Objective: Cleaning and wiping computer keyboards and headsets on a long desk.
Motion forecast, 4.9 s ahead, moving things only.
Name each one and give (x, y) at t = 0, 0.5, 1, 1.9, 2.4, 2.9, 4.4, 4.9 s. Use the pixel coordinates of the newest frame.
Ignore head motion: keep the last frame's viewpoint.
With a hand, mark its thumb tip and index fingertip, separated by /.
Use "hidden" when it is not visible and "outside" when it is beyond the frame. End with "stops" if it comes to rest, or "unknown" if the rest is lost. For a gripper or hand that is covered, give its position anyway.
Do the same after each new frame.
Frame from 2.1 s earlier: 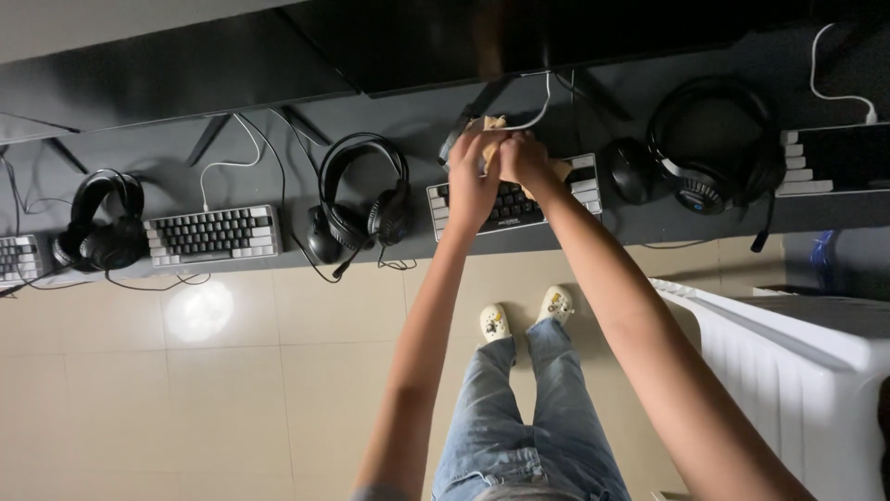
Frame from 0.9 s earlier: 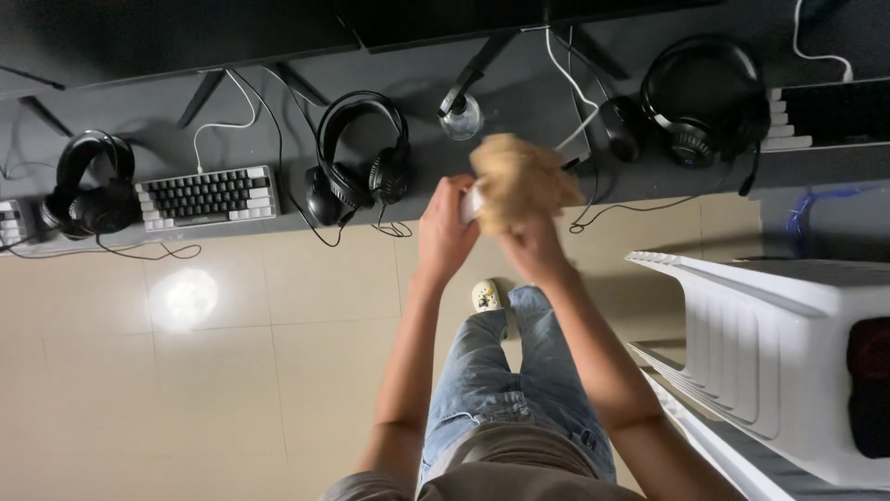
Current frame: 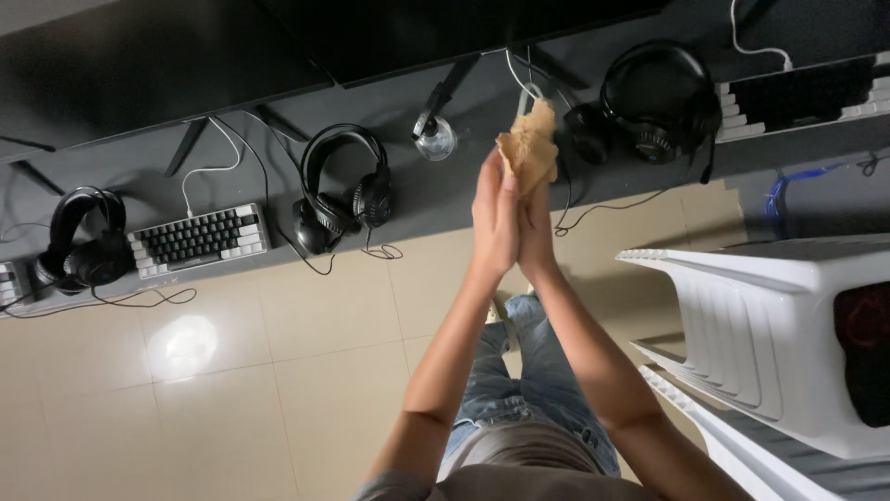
black and white keyboard: (523, 118) (487, 165) (477, 177) (439, 196) (435, 201) (427, 196) (527, 184) (506, 158)
tan cleaning cloth: (530, 149) (514, 202) (506, 182) (483, 183) (481, 157) (487, 144) (594, 150) (552, 177)
left hand: (503, 177)/(504, 146) (500, 166)/(477, 139) (473, 177)/(475, 158) (455, 208)/(438, 185) (444, 227)/(418, 189) (443, 247)/(416, 207) (463, 212)/(443, 173) (548, 209)/(481, 128)
right hand: (517, 190)/(526, 154) (476, 181)/(510, 151) (483, 208)/(486, 178) (460, 213)/(467, 194) (461, 155)/(458, 142) (479, 156)/(476, 141) (602, 149)/(616, 160) (562, 193)/(567, 200)

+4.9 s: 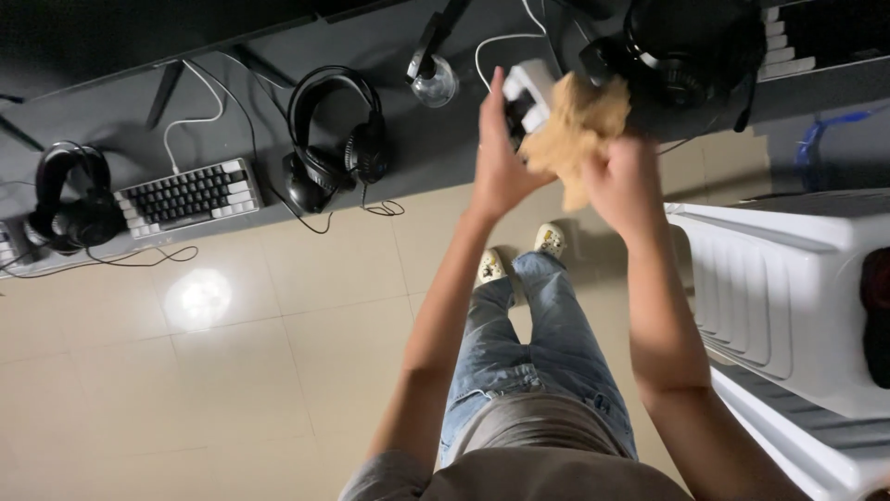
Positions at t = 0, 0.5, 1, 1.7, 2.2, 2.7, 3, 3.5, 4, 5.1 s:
black and white keyboard: (528, 106) (456, 167) (444, 178) (506, 144) (447, 155) (452, 148) stops
tan cleaning cloth: (574, 132) (467, 114) (499, 154) (550, 211) (588, 178) (632, 143) (617, 114) (493, 61) (496, 45) (585, 222)
left hand: (570, 169)/(495, 75) (499, 202)/(430, 121) (471, 215)/(417, 143) (523, 184)/(484, 85) (490, 180)/(503, 104) (532, 109)/(512, 64) (522, 51)/(505, 40) (487, 101)/(487, 95) (497, 109)/(503, 109) (575, 188)/(579, 176)
right hand: (585, 151)/(590, 159) (457, 159)/(448, 106) (480, 153)/(471, 132) (511, 186)/(512, 156) (606, 152)/(571, 135) (573, 170)/(558, 158) (580, 101)/(585, 96) (475, 41)/(482, 61) (444, 80)/(461, 69) (556, 208)/(563, 195)

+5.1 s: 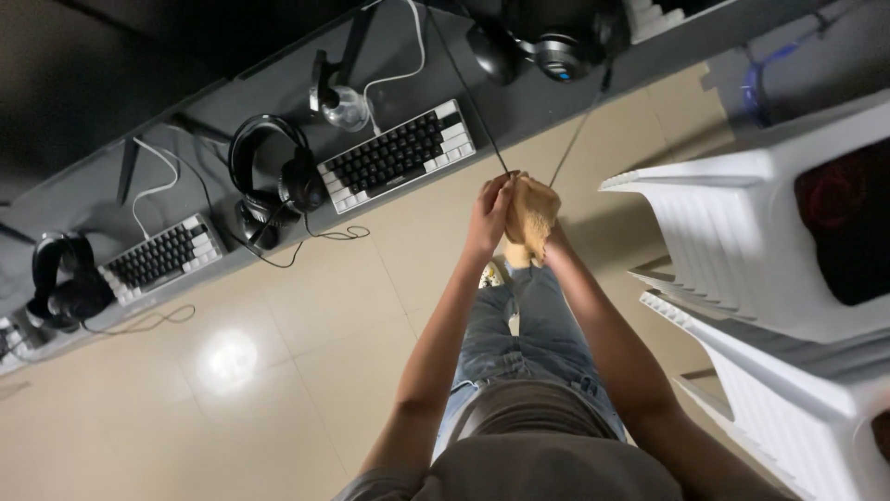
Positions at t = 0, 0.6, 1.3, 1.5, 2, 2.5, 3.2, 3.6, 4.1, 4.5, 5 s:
tan cleaning cloth: (531, 216) (567, 253) (596, 228) (635, 224) (647, 180) (662, 149) (722, 161) (629, 170) (633, 115) (626, 122) (604, 151)
black headset with microphone: (563, 28) (563, 28) (563, 28) (563, 28) (563, 28) (563, 28) (563, 28) (563, 28) (563, 28) (583, 48) (563, 89)
left hand: (505, 185)/(509, 173) (486, 172)/(499, 170) (562, 187)/(570, 183) (521, 159)/(525, 157) (601, 145)/(629, 133) (647, 168)/(642, 174) (628, 154)/(632, 152) (645, 200)/(641, 203) (603, 234)/(602, 236) (566, 164)/(545, 133) (571, 87)/(570, 76)
right hand: (502, 208)/(505, 194) (548, 285)/(540, 232) (591, 213)/(577, 206) (606, 243)/(594, 206) (642, 210)/(615, 176) (641, 160)/(633, 154) (744, 97)/(688, 124) (655, 128)/(654, 141) (645, 78)/(643, 78) (638, 91)/(626, 90) (631, 130)/(626, 115)

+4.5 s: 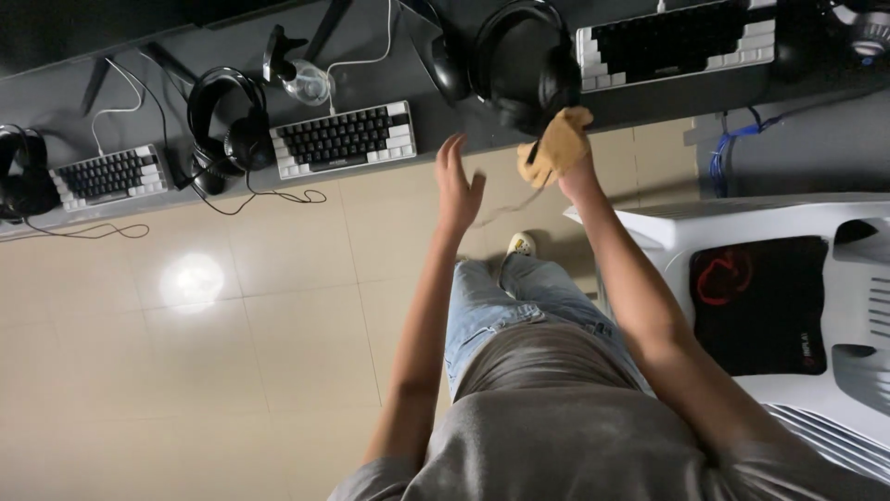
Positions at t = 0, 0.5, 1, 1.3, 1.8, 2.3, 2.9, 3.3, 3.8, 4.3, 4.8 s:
tan cleaning cloth: (556, 147) (536, 171) (529, 129) (505, 152) (521, 154) (616, 126) (497, 151) (476, 80) (506, 112) (450, 222) (550, 142)
black headset with microphone: (528, 67) (491, 102) (460, 67) (450, 63) (443, 53) (467, 61) (447, 92) (481, 179) (473, 180) (475, 126) (483, 93)
left hand: (482, 175)/(464, 141) (490, 101)/(496, 91) (481, 70)/(468, 36) (456, 49)/(439, 23) (435, 37)/(419, 15) (425, 39)/(444, 19) (432, 89)/(458, 83) (466, 110)/(469, 137) (480, 168)/(473, 161) (426, 144)/(441, 129) (433, 137)/(434, 91)
right hand: (570, 121)/(562, 117) (563, 156)/(563, 141) (519, 132)/(522, 130) (512, 125)/(519, 135) (520, 151)/(529, 151) (555, 154)/(575, 106) (475, 180)/(466, 138) (469, 97)/(473, 82) (505, 82)/(490, 77) (529, 133)/(488, 120) (564, 126)/(510, 131)

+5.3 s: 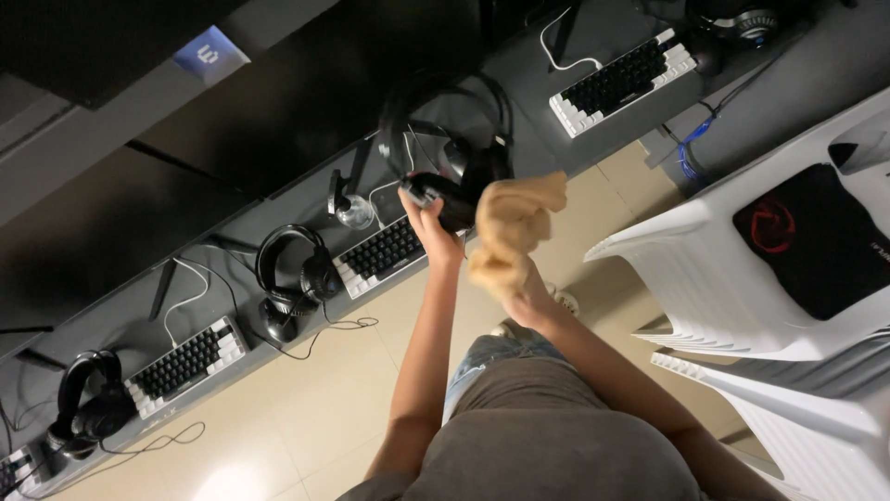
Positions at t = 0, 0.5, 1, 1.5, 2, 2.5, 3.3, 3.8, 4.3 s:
tan cleaning cloth: (512, 227) (522, 217) (542, 225) (527, 229) (524, 194) (558, 227) (580, 173) (640, 134) (500, 208)
black headset with microphone: (451, 156) (549, 168) (554, 178) (531, 173) (487, 139) (495, 189) (469, 181) (451, 196) (455, 150)
left hand: (435, 205)/(410, 175) (485, 206)/(485, 178) (514, 247)/(495, 188) (481, 205)/(466, 171) (450, 170)/(445, 155) (447, 209)/(469, 198) (421, 207)/(450, 188) (405, 212)/(424, 186) (421, 198)/(427, 181)
right hand: (480, 271)/(476, 260) (471, 231)/(477, 194) (511, 221)/(498, 173) (498, 188)/(475, 189) (491, 190)/(499, 165) (566, 176)/(534, 171) (632, 146)/(565, 147) (721, 91)/(662, 76) (485, 242)/(484, 219)

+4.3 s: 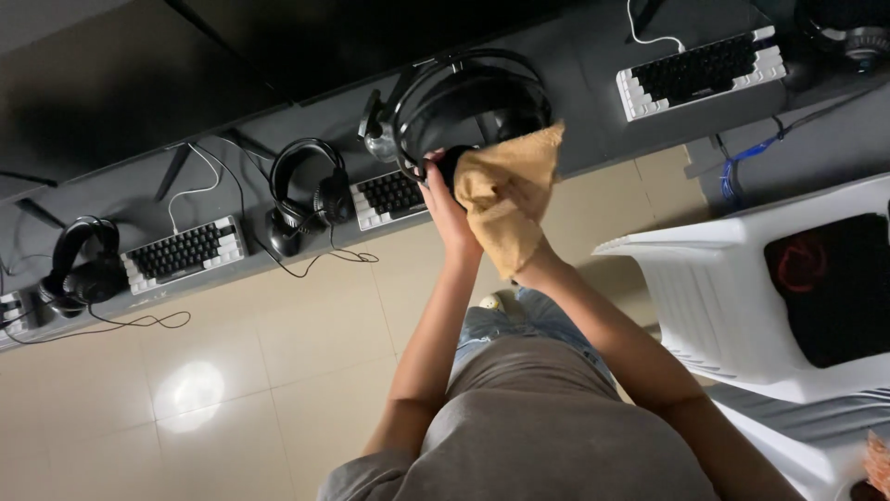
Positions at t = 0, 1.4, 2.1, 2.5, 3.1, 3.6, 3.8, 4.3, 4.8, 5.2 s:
tan cleaning cloth: (506, 192) (503, 202) (566, 180) (500, 194) (526, 192) (517, 198) (524, 183) (529, 192) (520, 193) (525, 202)
black headset with microphone: (470, 122) (493, 149) (485, 169) (512, 137) (510, 179) (498, 200) (503, 203) (514, 212) (510, 214) (505, 216)
left hand: (427, 169)/(435, 151) (445, 179)/(433, 163) (458, 192)/(453, 188) (488, 206)/(465, 193) (499, 219)/(479, 180) (506, 221)/(490, 177) (511, 227)/(494, 198) (518, 246)/(506, 205) (521, 243)/(507, 210) (509, 240)/(500, 213)
right hand: (486, 224)/(488, 201) (479, 230)/(477, 206) (480, 203)/(485, 184) (480, 235)/(481, 199) (487, 242)/(485, 193) (509, 210)/(498, 186) (522, 191)/(516, 170) (521, 217)/(518, 199) (519, 208)/(518, 197) (544, 182)/(548, 178)

